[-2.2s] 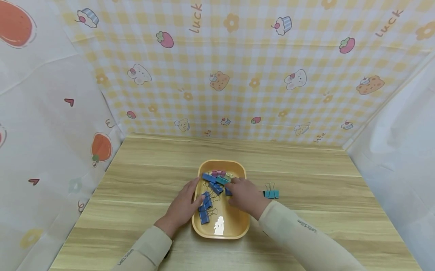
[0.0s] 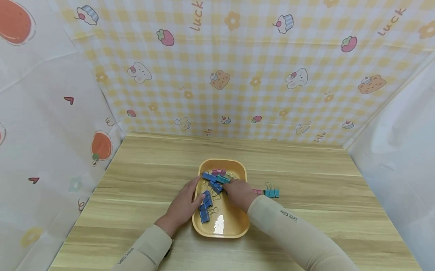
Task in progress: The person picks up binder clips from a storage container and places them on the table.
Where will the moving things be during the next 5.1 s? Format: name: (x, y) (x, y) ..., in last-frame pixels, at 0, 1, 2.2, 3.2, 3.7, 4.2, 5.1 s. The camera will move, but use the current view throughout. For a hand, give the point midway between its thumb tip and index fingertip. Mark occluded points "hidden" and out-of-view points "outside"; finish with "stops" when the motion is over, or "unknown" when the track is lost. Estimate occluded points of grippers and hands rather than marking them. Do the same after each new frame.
blue binder clip: hidden hidden (228, 190) (239, 179) (247, 179) (259, 177) (276, 180)
right hand: (224, 193) (224, 197) (223, 193) (233, 180) (241, 181) (254, 179) (269, 181)

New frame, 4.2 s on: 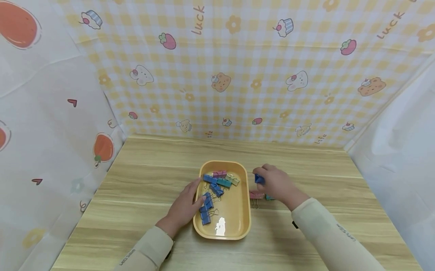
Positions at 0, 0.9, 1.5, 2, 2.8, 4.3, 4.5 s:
blue binder clip: (260, 179) (277, 181) (283, 184) (287, 188) (287, 193) stops
right hand: (255, 181) (270, 183) (277, 185) (282, 189) (283, 196) stops

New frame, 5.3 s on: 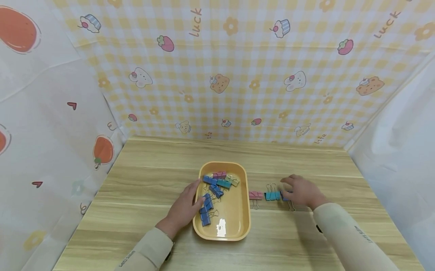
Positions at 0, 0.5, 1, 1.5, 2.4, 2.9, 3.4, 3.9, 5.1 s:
right hand: (280, 189) (282, 178) (269, 177) (254, 183) (223, 207) (211, 216) (208, 221) (207, 224) (202, 223)

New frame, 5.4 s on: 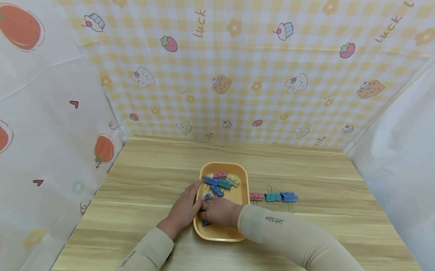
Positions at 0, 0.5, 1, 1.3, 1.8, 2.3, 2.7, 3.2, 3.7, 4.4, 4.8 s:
blue binder clip: (205, 222) (206, 223) (208, 222) (210, 221) (216, 212) (221, 197) (229, 186) (244, 177) (260, 173) (277, 173) (286, 175)
right hand: (202, 223) (203, 224) (206, 225) (208, 224) (212, 214) (219, 199) (225, 188) (241, 180) (259, 174) (276, 174) (284, 177)

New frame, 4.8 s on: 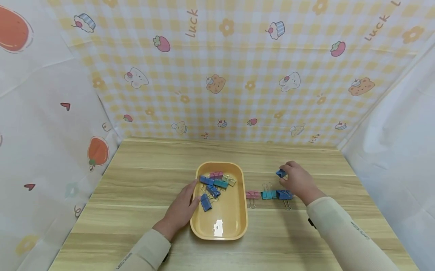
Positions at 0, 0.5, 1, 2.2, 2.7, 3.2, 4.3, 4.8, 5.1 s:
blue binder clip: (281, 173) (290, 179) (295, 183) (298, 190) (297, 192) (296, 192) (298, 193) stops
right hand: (279, 175) (289, 181) (293, 186) (298, 193) (297, 195) (297, 196) (299, 191) (299, 181) (294, 174)

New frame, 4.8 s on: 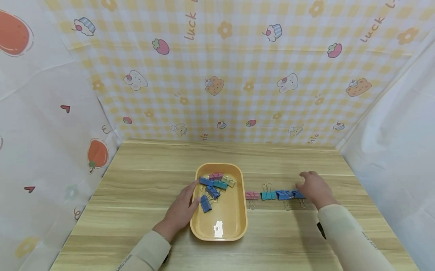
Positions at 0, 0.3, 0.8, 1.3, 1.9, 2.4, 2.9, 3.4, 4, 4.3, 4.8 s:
right hand: (298, 181) (293, 174) (280, 170) (264, 173) (244, 180) (231, 184) (225, 183) stops

